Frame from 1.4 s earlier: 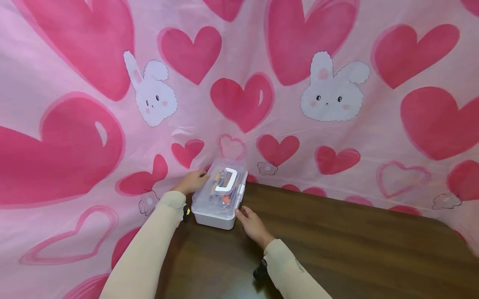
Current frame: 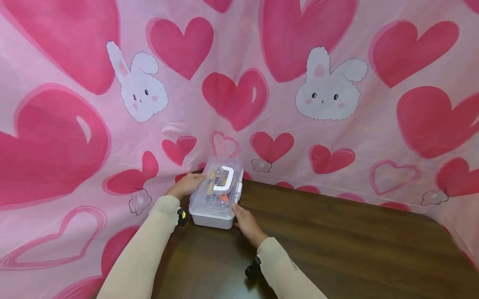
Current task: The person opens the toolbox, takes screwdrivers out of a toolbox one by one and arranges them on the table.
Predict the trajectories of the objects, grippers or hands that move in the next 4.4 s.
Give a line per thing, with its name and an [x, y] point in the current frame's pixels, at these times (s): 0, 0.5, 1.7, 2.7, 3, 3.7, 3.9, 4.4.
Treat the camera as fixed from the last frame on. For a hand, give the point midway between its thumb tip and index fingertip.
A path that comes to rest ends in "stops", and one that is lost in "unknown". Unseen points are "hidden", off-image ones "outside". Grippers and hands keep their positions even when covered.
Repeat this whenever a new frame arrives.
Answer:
plastic toolbox with clear lid and white handle: [216, 195] [219, 196] [230, 204] [238, 211] [240, 213] [247, 219] [249, 222] [254, 227]
left hand: [204, 177] [208, 180] [218, 186] [227, 191] [229, 194] [235, 199] [238, 201] [242, 206]
right hand: [232, 205] [236, 209] [247, 220] [257, 229] [259, 233] [268, 239] [270, 240] [278, 246]

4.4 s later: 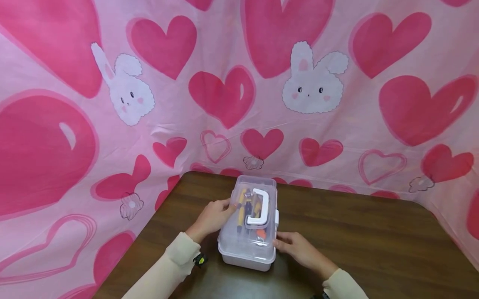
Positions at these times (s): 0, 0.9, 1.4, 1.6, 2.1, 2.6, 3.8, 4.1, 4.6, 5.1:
plastic toolbox with clear lid and white handle: [249, 223] [257, 233] [259, 236] [260, 239] [261, 241] [262, 243] stops
left hand: [235, 203] [242, 213] [243, 217] [244, 219] [245, 221] [245, 223] [248, 224] [248, 220] [249, 205] [252, 196]
right hand: [273, 240] [283, 251] [287, 256] [288, 259] [289, 262] [291, 266] [294, 269] [298, 257] [296, 243] [294, 242]

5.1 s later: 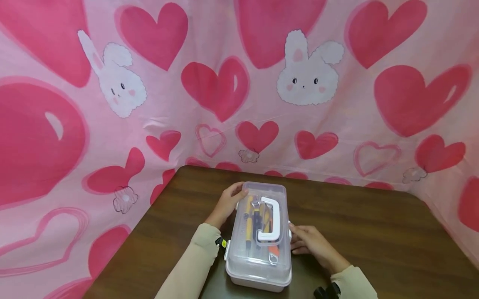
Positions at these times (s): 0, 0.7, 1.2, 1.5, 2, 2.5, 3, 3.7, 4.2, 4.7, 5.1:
left hand: [247, 188] [246, 188] [248, 201] [243, 212] [250, 216] [250, 214] [250, 207] stops

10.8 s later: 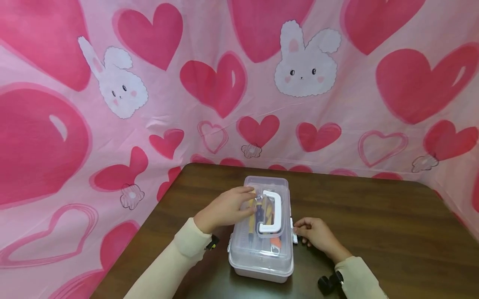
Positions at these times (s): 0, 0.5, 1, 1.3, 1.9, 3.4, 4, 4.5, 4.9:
left hand: [257, 206] [265, 213] [274, 223] [275, 221] [284, 212] [276, 207] [265, 202] [259, 197] [252, 196]
right hand: [294, 231] [292, 216] [291, 220] [291, 221] [291, 228] stops

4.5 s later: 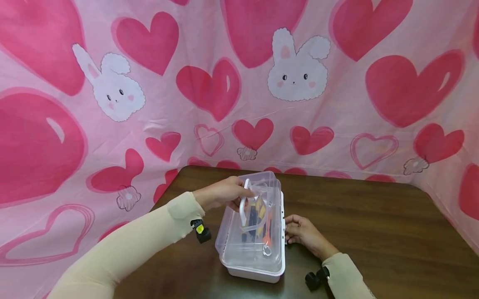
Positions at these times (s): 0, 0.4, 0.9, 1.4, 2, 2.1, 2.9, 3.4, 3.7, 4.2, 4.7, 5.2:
plastic toolbox with clear lid and white handle: [252, 228] [251, 228] [250, 227] [251, 227] [249, 227] [249, 227] [246, 225] [245, 225] [244, 225] [239, 226] [235, 226] [235, 225]
left hand: [252, 198] [245, 197] [238, 196] [238, 195] [229, 194] [227, 194] [213, 195] [207, 195] [205, 196] [199, 197] [195, 198] [193, 204]

